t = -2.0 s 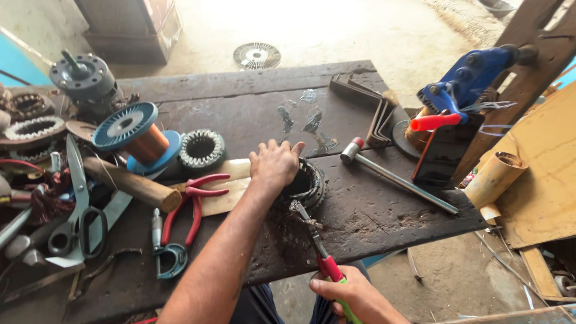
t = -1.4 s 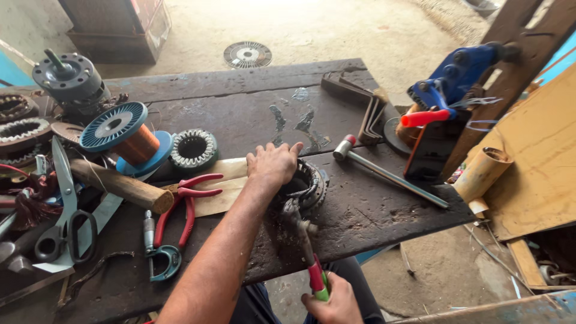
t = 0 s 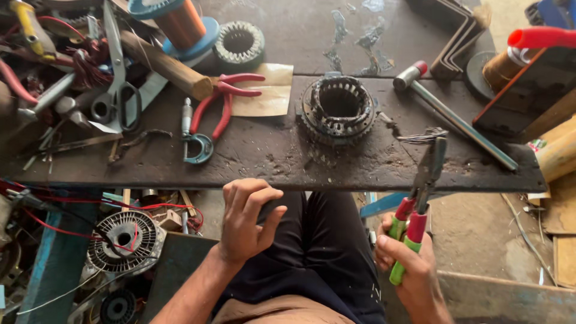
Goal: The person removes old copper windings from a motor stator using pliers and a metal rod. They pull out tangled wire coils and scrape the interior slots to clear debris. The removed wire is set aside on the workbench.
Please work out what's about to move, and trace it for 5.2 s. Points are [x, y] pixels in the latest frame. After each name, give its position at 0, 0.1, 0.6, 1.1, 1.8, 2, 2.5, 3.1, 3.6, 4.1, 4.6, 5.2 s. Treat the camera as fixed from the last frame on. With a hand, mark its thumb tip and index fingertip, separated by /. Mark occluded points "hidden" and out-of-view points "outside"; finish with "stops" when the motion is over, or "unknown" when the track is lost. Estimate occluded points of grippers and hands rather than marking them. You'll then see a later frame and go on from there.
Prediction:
dark motor stator with old windings: [337, 108] [337, 108] [337, 108] [337, 108] [337, 108] [337, 108] [337, 108] [337, 108] [367, 109] [352, 121] stops
pliers with green and red handles: [417, 207] [424, 209] [436, 223] [451, 229] [403, 227] [385, 217] [346, 211] [372, 230] [388, 233] [361, 220] [337, 190] [336, 187]
bent bundle of burnt winding wire: [412, 134] [425, 138] [435, 145] [451, 158] [386, 162] [363, 171] [305, 74] [296, 38] [295, 33] stops
left hand: [286, 206]/[276, 191] [283, 213]/[277, 203] [316, 218]/[313, 209] [317, 213]/[315, 207] [312, 205]/[308, 199] [343, 173]/[340, 162] [291, 72]/[294, 71] [283, 38]/[281, 23] [348, 159]/[360, 118] [316, 157]/[358, 124] [361, 95]/[366, 90] [358, 93]/[365, 91]
right hand: [383, 240]/[386, 226] [390, 242]/[391, 229] [401, 258]/[402, 240] [407, 269]/[411, 250] [374, 253]/[380, 236] [364, 236]/[371, 221] [359, 235]/[365, 219] [375, 254]/[372, 232] [373, 259]/[367, 231] [376, 267]/[325, 240] [346, 238]/[305, 210] [347, 230]/[300, 198]

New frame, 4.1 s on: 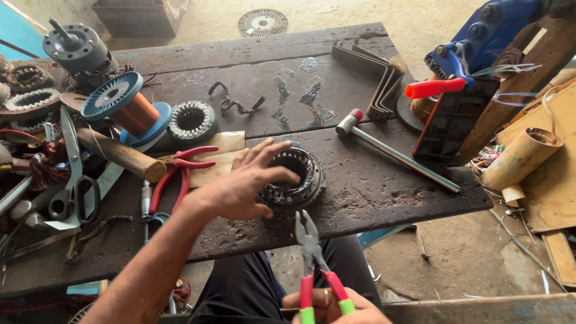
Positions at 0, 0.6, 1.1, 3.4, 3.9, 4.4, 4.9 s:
pliers with green and red handles: [317, 272] [293, 247] [291, 245] hidden hidden [365, 179] [365, 179]
long screwdriver with yellow handle: outside outside outside outside outside outside [382, 238]
left hand: [267, 215]/[299, 178] [300, 150]/[304, 145] [296, 148]/[303, 145] outside outside [3, 162]/outside [315, 322]/[312, 305]
right hand: [337, 321]/[289, 299] [302, 296]/[264, 271] [300, 288]/[255, 261] unknown

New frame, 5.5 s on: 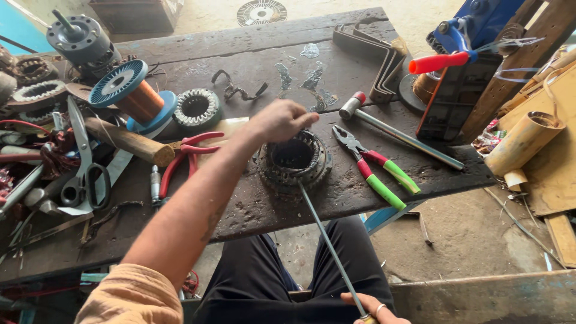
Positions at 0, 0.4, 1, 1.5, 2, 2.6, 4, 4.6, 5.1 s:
long screwdriver with yellow handle: [335, 257] [336, 257] [333, 258] [330, 251] [329, 241] [338, 251] [348, 252] [334, 248] [329, 247]
left hand: [316, 116]/[302, 125] [318, 118]/[306, 127] [320, 112]/[311, 125] [321, 113]/[315, 122] [319, 113]/[313, 122] [320, 110]/[313, 121] [329, 120]/[312, 130] stops
right hand: outside/[355, 300] [347, 291]/[348, 302] [344, 297]/[347, 311] [347, 310]/[344, 287] [354, 294]/[353, 295] [365, 302]/[362, 306] [370, 304]/[368, 297] [362, 298]/[365, 291] [359, 304]/[367, 293]

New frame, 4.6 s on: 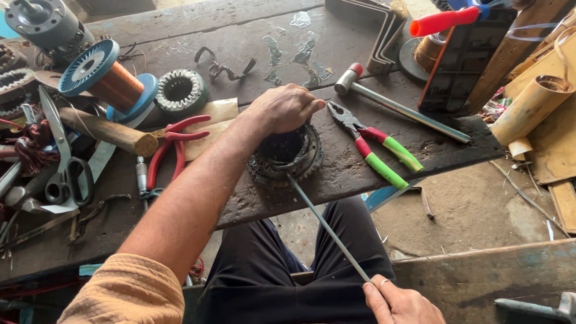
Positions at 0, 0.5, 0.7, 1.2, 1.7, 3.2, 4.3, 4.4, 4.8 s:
long screwdriver with yellow handle: [335, 238] [331, 239] [334, 243] [334, 248] [322, 229] [340, 234] [337, 228] [328, 221] [338, 241]
left hand: [324, 102]/[306, 114] [324, 100]/[307, 114] [324, 101]/[307, 114] [322, 102]/[305, 114] [312, 110]/[310, 115] [316, 98]/[296, 116] stops
right hand: [367, 286]/[370, 278] [364, 291]/[371, 279] [369, 297]/[372, 291] [373, 296]/[372, 298] [347, 273]/[349, 273] [370, 279]/[374, 273] [364, 269]/[368, 261] [352, 261]/[356, 257] [376, 288]/[374, 287]

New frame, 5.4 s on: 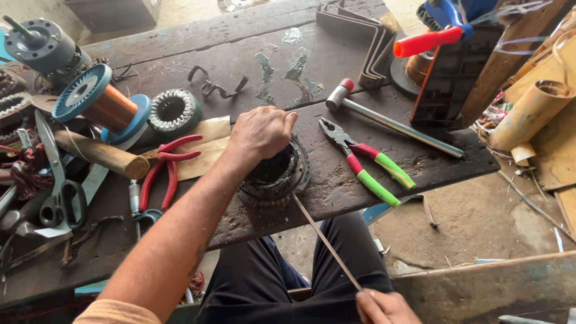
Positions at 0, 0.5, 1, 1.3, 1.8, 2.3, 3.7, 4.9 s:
dark motor stator with old windings: [274, 172] [274, 170] [274, 170] [274, 170] [274, 170] [262, 171] [257, 176] [257, 182]
long screwdriver with yellow handle: [331, 250] [325, 247] [308, 249] [322, 252] [314, 251] [334, 243] [323, 239] [311, 244]
left hand: [294, 114]/[282, 130] [294, 113]/[281, 129] [294, 114]/[282, 129] [294, 113]/[281, 127] [295, 113]/[281, 128] [293, 119]/[280, 129] [277, 120]/[263, 136] [280, 122]/[268, 133]
right hand: [359, 295]/[366, 312] [359, 293]/[372, 321] [344, 298]/outside [350, 301]/outside [347, 300]/[353, 316] [370, 291]/[386, 317] [354, 276]/[367, 297] [339, 277]/[353, 300]

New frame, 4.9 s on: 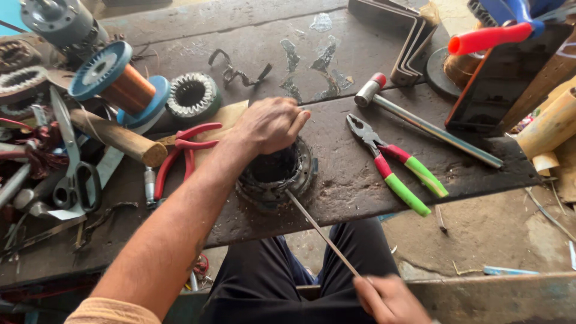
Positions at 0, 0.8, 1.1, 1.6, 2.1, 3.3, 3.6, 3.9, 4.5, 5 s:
dark motor stator with old windings: [276, 173] [284, 172] [287, 171] [286, 171] [284, 169] [287, 166] [290, 163] [280, 167] stops
long screwdriver with yellow handle: [328, 240] [349, 234] [350, 239] [335, 240] [340, 248] [330, 246] [323, 230] [347, 246] [348, 239] [335, 240]
left hand: [307, 109]/[291, 121] [304, 112]/[280, 126] [317, 117]/[292, 127] [314, 114]/[297, 122] [315, 112]/[301, 121] [305, 104]/[287, 117] [311, 110]/[299, 106] [320, 121]/[302, 131] [291, 115]/[281, 123] [296, 116]/[283, 123]
right hand: [356, 278]/[368, 302] [385, 283]/[400, 317] [390, 289]/outside [364, 283]/[377, 314] [370, 295]/outside [360, 296]/outside [343, 268]/[346, 300] [375, 293]/outside [384, 283]/outside [365, 289]/[382, 316]

